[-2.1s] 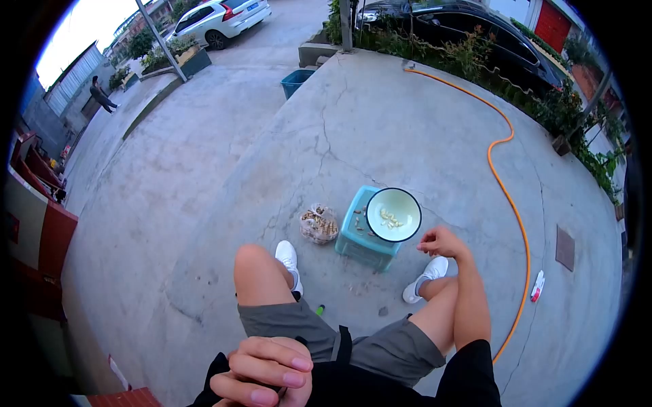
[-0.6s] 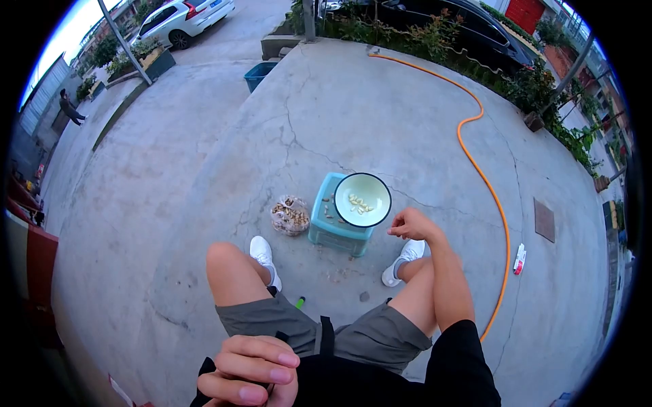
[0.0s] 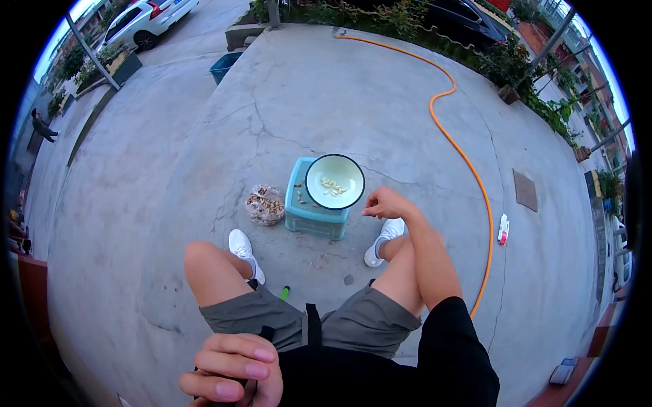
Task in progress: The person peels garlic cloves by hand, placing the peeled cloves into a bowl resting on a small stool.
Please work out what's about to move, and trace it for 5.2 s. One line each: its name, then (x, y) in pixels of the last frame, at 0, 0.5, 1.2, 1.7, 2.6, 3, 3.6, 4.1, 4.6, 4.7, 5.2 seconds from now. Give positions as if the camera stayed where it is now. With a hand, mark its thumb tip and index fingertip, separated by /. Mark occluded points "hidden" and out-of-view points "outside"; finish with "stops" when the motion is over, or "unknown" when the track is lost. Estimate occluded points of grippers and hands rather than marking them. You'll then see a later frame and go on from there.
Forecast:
left hand: outside outside outside outside outside outside outside outside outside (258, 389)/(239, 390) outside

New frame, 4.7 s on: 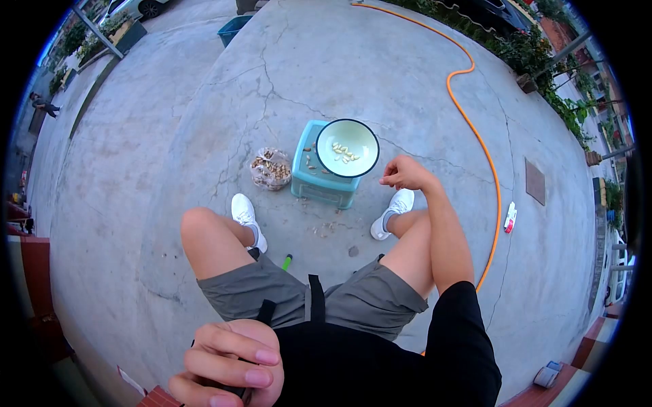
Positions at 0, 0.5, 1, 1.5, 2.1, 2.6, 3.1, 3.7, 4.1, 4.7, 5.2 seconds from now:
small garlic clove: (381, 182) (382, 183) (383, 178) (372, 184) (329, 230) (331, 241) (331, 237) (334, 235) (333, 229) (325, 226) (310, 220)
left hand: (262, 402)/(238, 398) outside (240, 401)/(227, 395) outside outside outside outside outside outside outside/(95, 399) (115, 322)/(58, 264)
right hand: (380, 179)/(389, 180) (382, 180)/(388, 180) (383, 177)/(385, 177) (370, 176)/(369, 177) (328, 221)/(325, 221) (333, 236)/(327, 235) (333, 234)/(328, 230) (339, 234)/(333, 233) (339, 228)/(335, 226) (329, 226)/(326, 224) (314, 219)/(315, 217)

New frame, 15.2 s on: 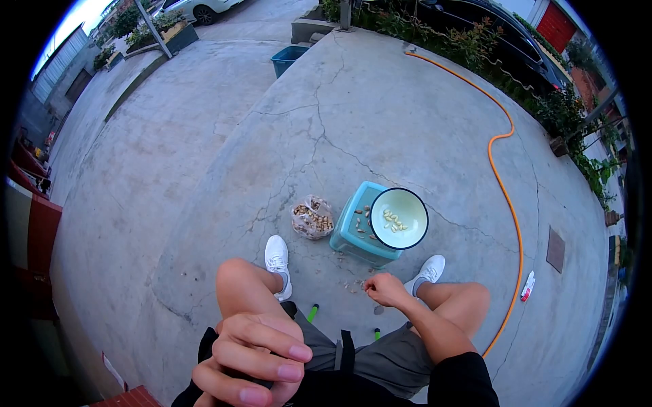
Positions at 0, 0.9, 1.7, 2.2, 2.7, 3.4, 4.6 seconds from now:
left hand: outside (254, 406)/(256, 394) outside outside (278, 396)/(257, 394) outside outside

